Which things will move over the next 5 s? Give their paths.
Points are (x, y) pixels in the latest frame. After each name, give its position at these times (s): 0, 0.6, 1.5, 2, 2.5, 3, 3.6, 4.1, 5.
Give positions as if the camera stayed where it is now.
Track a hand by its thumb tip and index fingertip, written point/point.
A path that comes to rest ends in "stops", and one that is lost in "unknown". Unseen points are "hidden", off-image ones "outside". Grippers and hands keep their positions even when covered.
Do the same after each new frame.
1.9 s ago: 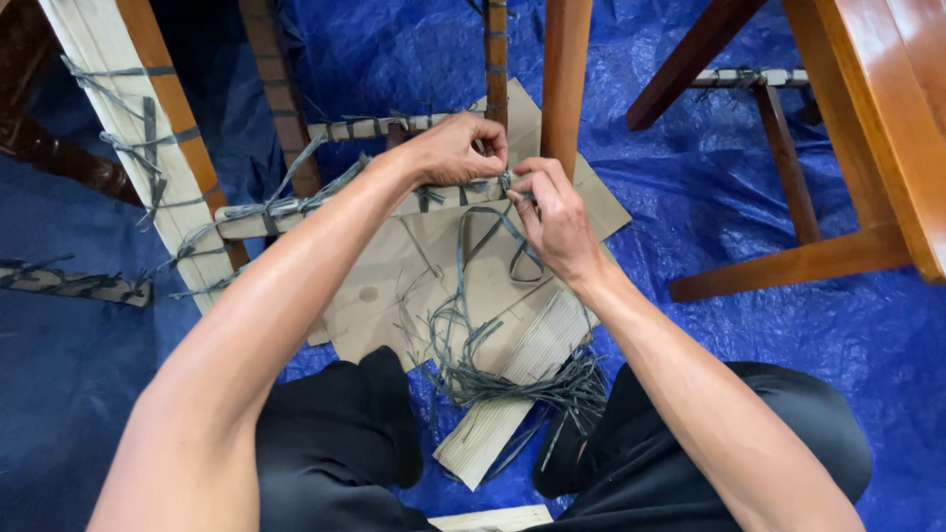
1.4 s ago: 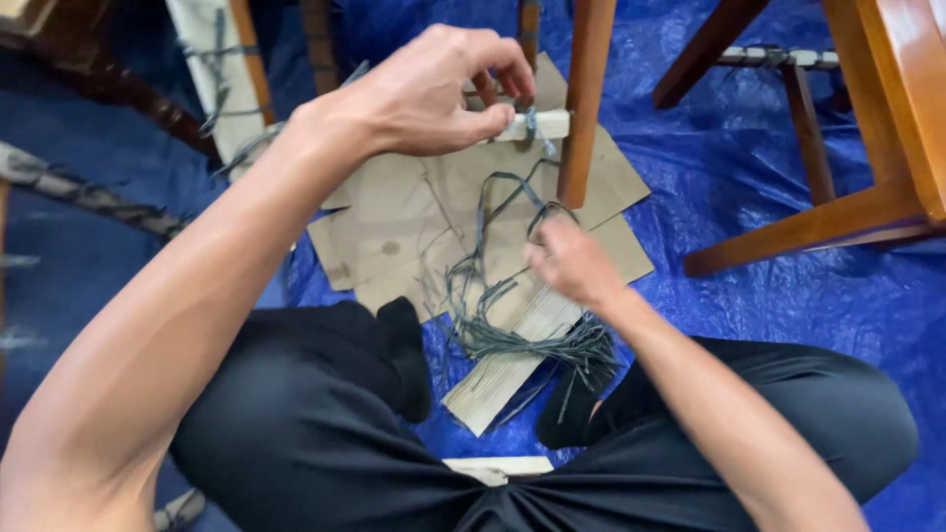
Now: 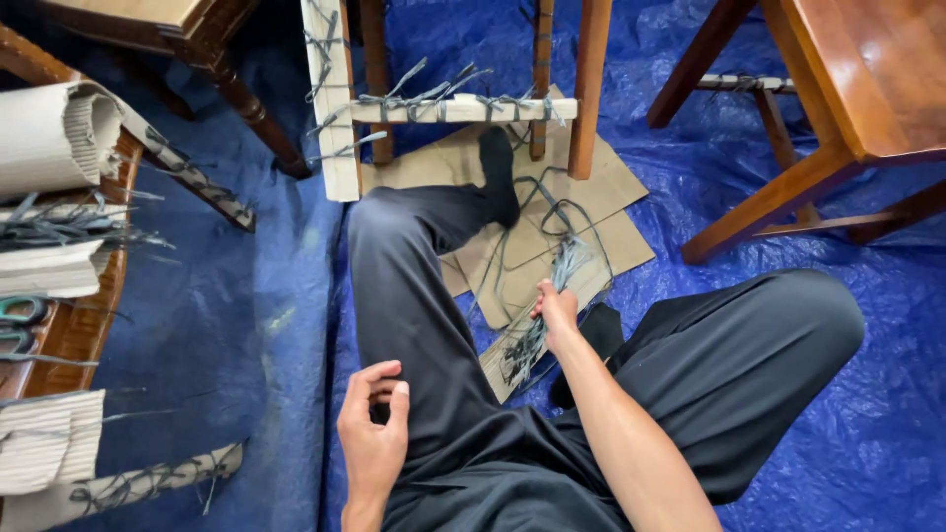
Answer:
bundle of grey plastic strings: (547, 307) (553, 290) (682, 196) (663, 176) (660, 175) (617, 209) (586, 239) (583, 248) (587, 157)
long folded cardboard strip: (541, 325) (541, 325) (541, 325) (541, 325) (541, 325) (549, 316) (529, 326) (492, 305) (542, 254)
left hand: (401, 384)/(396, 367) (417, 377)/(389, 360) (529, 320)/(520, 309) (507, 311)/(497, 303) (534, 323)/(534, 317) (534, 353)/(535, 310) (507, 347)/(502, 352) (482, 319)/(484, 314) (544, 291)/(539, 280)
right hand: (544, 281)/(538, 290) (553, 265)/(543, 271) (655, 202)/(682, 199) (649, 176)/(665, 176) (646, 178)/(660, 179) (597, 228)/(610, 226) (576, 258)/(586, 260) (574, 261)/(577, 267) (557, 278)/(544, 265)

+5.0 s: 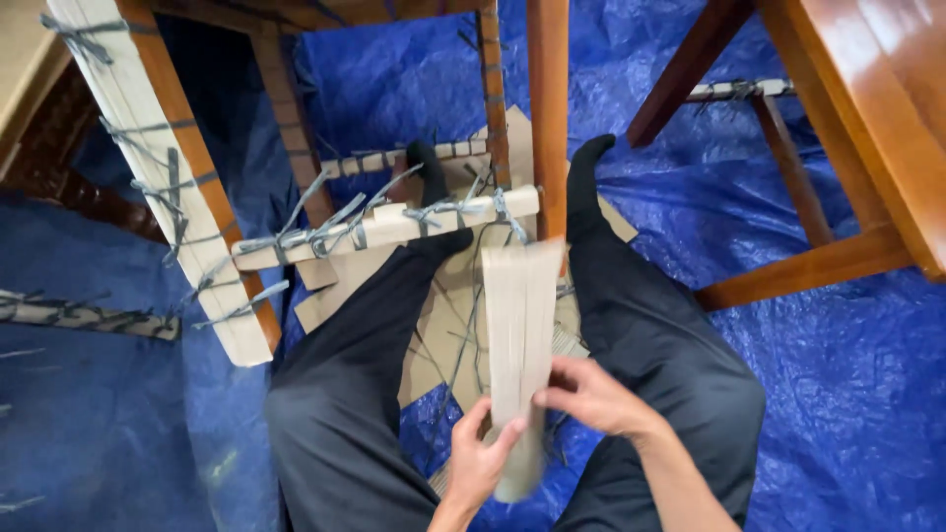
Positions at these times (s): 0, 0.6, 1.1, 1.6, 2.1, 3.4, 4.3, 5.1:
bundle of grey plastic strings: (555, 327) (537, 284) (537, 284) (537, 284) (537, 284) (673, 177) (621, 155) (618, 164)
long folded cardboard strip: (519, 362) (557, 84) (553, 95) (550, 98) (547, 110) (559, 87) (566, 76) (567, 75)
left hand: (523, 420)/(517, 399) (561, 149)/(543, 154) (584, 342)/(567, 321) (565, 434)/(550, 417) (590, 284)/(589, 268) (578, 135)/(580, 132) (578, 130)/(573, 120) (585, 136)/(590, 132)
right hand: (538, 399)/(522, 377) (554, 220)/(594, 176) (552, 190)/(567, 155) (555, 180)/(565, 147) (546, 191)/(562, 158) (640, 205)/(633, 205) (583, 188)/(590, 184) (585, 188)/(592, 186)

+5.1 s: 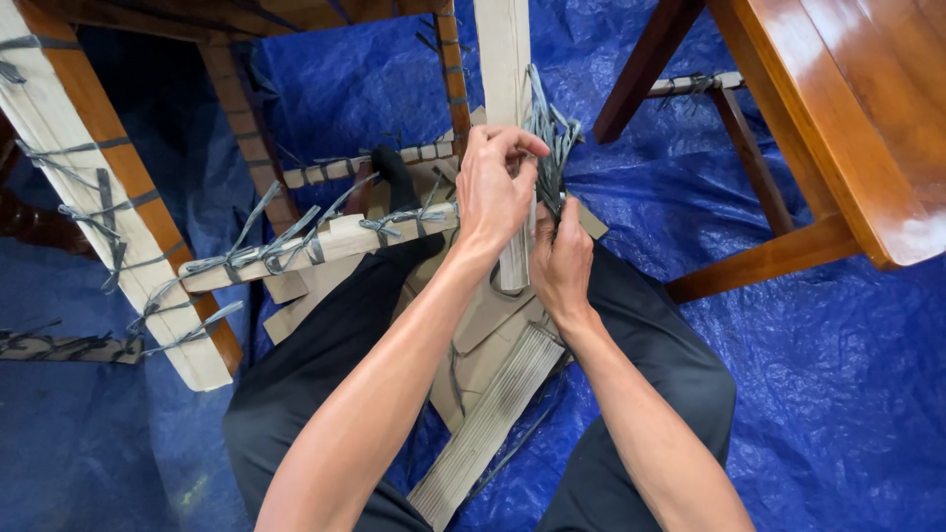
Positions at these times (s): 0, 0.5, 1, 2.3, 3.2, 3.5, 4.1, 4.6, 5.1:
bundle of grey plastic strings: (554, 199) (555, 198) (529, 356) (493, 425) stops
grey plastic string: hidden (532, 131) (532, 141) (522, 153) (493, 171) (503, 168) (517, 168) (512, 141) (502, 157)
left hand: (535, 157)/(539, 152) (556, 151)/(533, 158) (544, 128)/(536, 143) (513, 142)/(483, 128) (473, 175)/(468, 175) (489, 187)/(490, 177) (494, 181)/(484, 179) (489, 157)/(481, 159) (498, 163)/(483, 159)
right hand: (540, 207)/(548, 204) (538, 214)/(548, 206) (521, 361)/(526, 357) (519, 152)/(516, 162) (491, 172)/(521, 168) (493, 169)/(535, 161) (528, 171)/(517, 167) (522, 138)/(511, 137) (512, 158)/(504, 146)

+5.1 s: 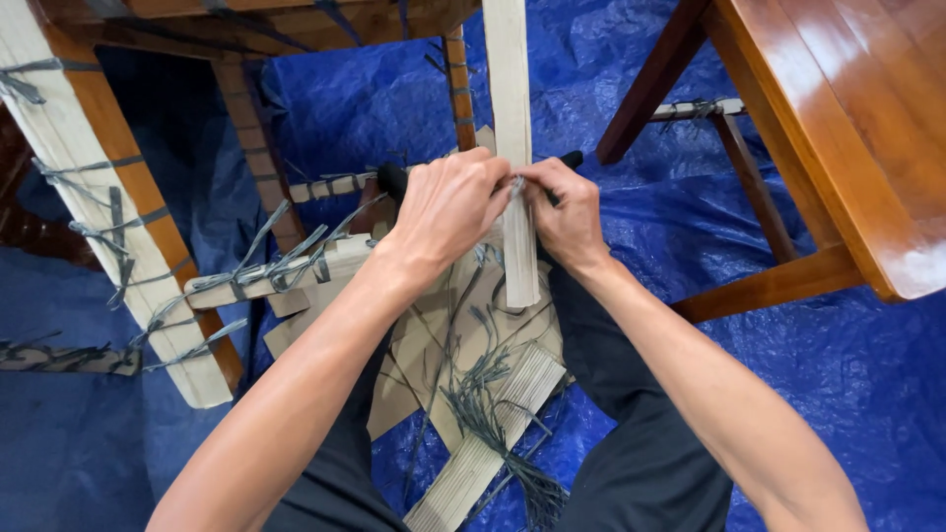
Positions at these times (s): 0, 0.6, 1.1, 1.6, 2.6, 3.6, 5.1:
grey plastic string: (516, 182) (506, 179) (510, 167) (511, 167) (513, 174) (508, 174) (517, 162)
left hand: (513, 189)/(498, 184) (502, 88)/(487, 100) (509, 102)/(495, 108) (502, 102)/(490, 107) (482, 168)/(496, 157) (495, 153)/(496, 176) (511, 170)/(510, 159)
right hand: (525, 183)/(517, 171) (516, 172)/(513, 181) (519, 156)/(513, 169) (518, 159)/(512, 173) (517, 164)/(511, 176) (516, 180)/(516, 173) (514, 171)/(518, 172)

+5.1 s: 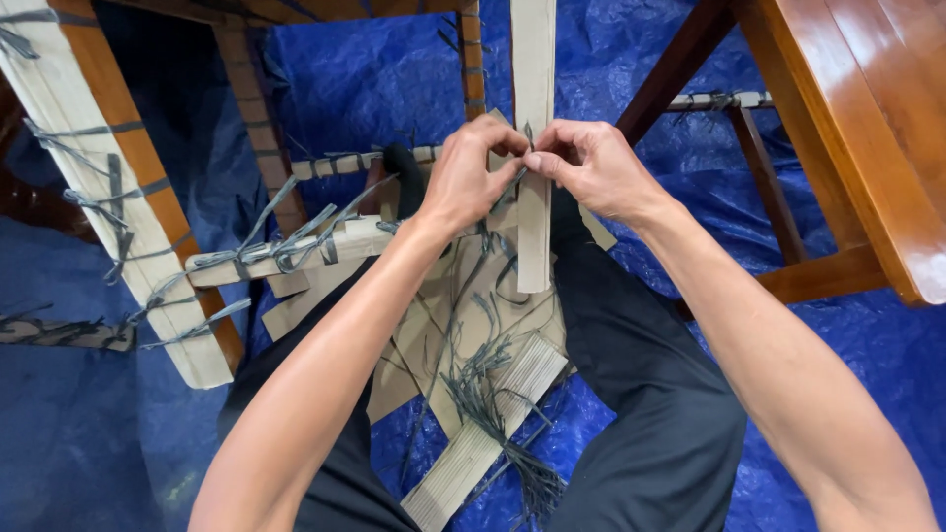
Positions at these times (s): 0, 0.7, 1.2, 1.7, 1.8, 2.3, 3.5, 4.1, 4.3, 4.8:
bundle of grey plastic strings: (500, 436) (500, 436) (500, 436) (500, 436) (500, 436) (500, 436) (480, 431) (465, 395) stops
grey plastic string: (526, 154) (527, 159) (526, 160) (525, 160) (524, 161) (538, 167) (546, 159) stops
left hand: (523, 161)/(523, 150) (520, 144)/(509, 160) (519, 144)/(514, 151) (515, 159)/(515, 150) (512, 161)/(509, 152) (496, 166)/(488, 148) (428, 370)/(432, 362) (401, 347)/(409, 344) (410, 352)/(421, 343) (413, 343)/(419, 360)
right hand: (528, 162)/(531, 163) (536, 162)/(537, 153) (537, 165)/(537, 155) (537, 164)/(535, 153) (538, 166)/(535, 155) (570, 182)/(581, 172) (478, 426)/(488, 402) (472, 397)/(469, 386) (470, 396)/(466, 387) (461, 401)/(464, 393)

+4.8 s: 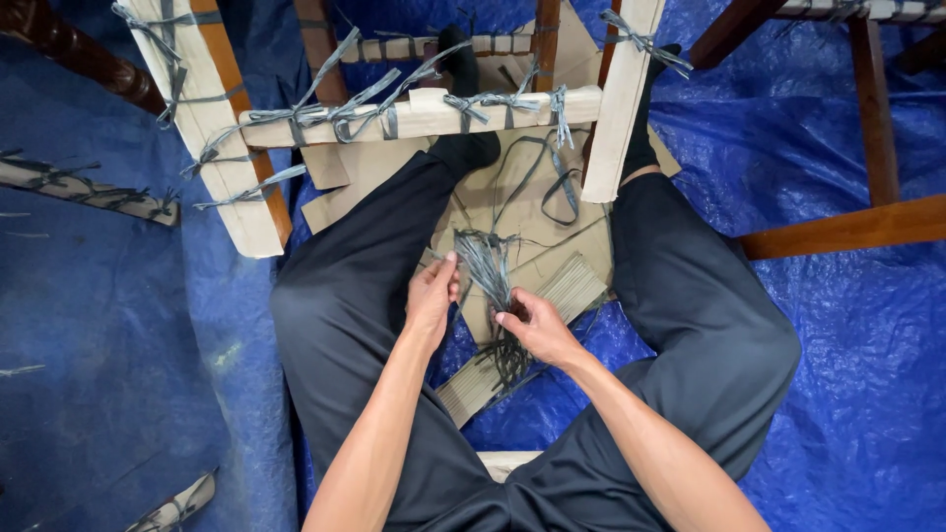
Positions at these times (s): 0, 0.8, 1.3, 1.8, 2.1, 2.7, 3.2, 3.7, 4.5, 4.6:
bundle of grey plastic strings: (504, 306) (522, 324) (540, 324) stops
grey plastic string: (464, 263) (413, 235) (493, 232) (625, 197) (604, 140) (633, 112) (642, 113) (623, 138) (629, 127) (645, 114)
left hand: (453, 254)/(458, 272) (357, 195)/(382, 193) (507, 225)/(521, 233) (524, 177)/(529, 169) (562, 147)/(568, 132) (550, 140)/(549, 140) (588, 160)/(583, 160) (632, 139)/(623, 134) (655, 121)/(638, 108) (651, 79)/(639, 75)
right hand: (496, 317)/(499, 310) (539, 339)/(545, 332) (532, 283)/(512, 261) (691, 198)/(677, 204) (635, 135)/(624, 136) (660, 107)/(677, 113) (667, 124)/(674, 127) (648, 127)/(652, 126) (623, 136)/(611, 122) (621, 126)/(618, 115)

